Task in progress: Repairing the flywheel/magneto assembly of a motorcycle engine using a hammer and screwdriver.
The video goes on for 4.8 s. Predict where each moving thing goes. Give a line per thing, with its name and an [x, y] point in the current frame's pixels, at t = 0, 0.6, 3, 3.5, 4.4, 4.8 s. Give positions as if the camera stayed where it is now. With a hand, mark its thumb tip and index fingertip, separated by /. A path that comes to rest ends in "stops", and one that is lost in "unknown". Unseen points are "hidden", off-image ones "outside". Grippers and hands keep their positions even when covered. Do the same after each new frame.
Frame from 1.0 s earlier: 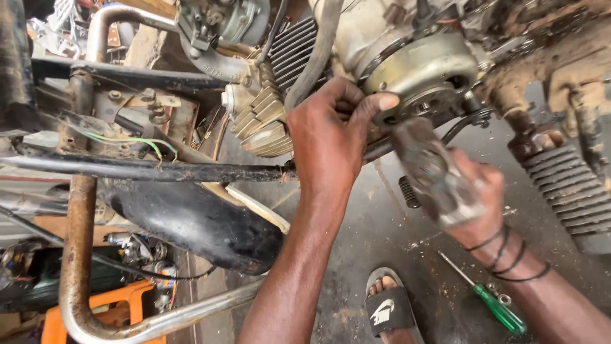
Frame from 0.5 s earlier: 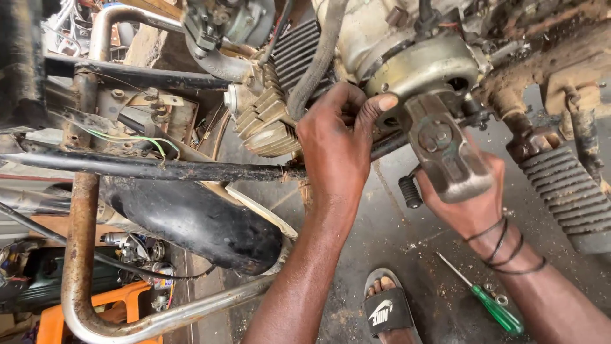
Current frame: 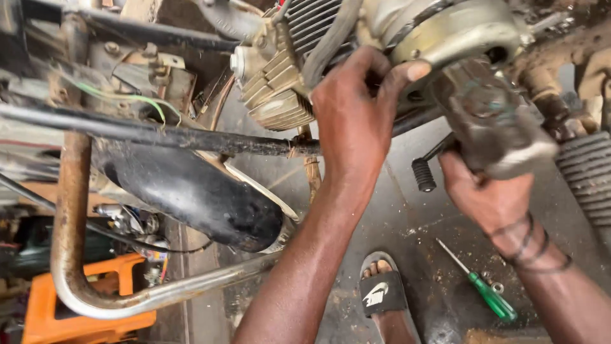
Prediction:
steel hammer with dark handle: [492, 117] [483, 245] [503, 282] stops
round metal magneto flywheel: [456, 43] [456, 43] [424, 21] [419, 54] [425, 43] [447, 42]
left hand: [414, 67]/[386, 81] [378, 59]/[352, 48] [133, 88]/[110, 84] [373, 92]/[385, 43] [396, 95]/[393, 42] [428, 55]/[429, 15]
right hand: [450, 158]/[458, 140] [499, 267]/[519, 255] [391, 18]/[447, 26] [443, 30]/[387, 67] [444, 13]/[392, 38] [530, 20]/[397, 68]

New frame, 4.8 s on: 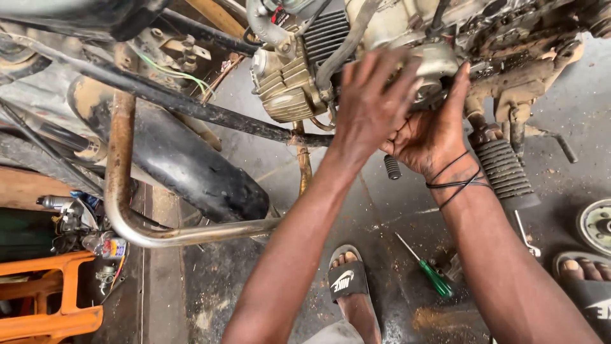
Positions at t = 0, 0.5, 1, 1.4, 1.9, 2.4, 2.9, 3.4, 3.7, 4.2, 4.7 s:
steel hammer with dark handle: [453, 268] [453, 268] [453, 268] [453, 268] [450, 256] [447, 246] [434, 247] [452, 154] [443, 134] [440, 124] [436, 115]
round metal magneto flywheel: [427, 76] [421, 73] [424, 77] [426, 80] [407, 86] [405, 87] [394, 78] [404, 82] [406, 74] [408, 68] [409, 69]
left hand: [416, 83]/[420, 56] [412, 77]/[413, 53] [415, 76]/[422, 54] [407, 85]/[415, 64] [393, 84]/[390, 67] [389, 81]/[386, 71] [383, 81]/[383, 63] [390, 87]/[392, 66] [391, 87]/[394, 67] [392, 80]/[395, 60] [392, 80]/[392, 60]
right hand: [480, 70]/[390, 90] [463, 61]/[395, 81] [463, 74]/[386, 81] [427, 126]/[389, 149] [419, 134]/[398, 148] [438, 271]/[453, 271] [443, 268]/[455, 257] [427, 177]/[426, 170] [417, 149]/[416, 148] [412, 141]/[411, 139] [412, 138]/[421, 129]

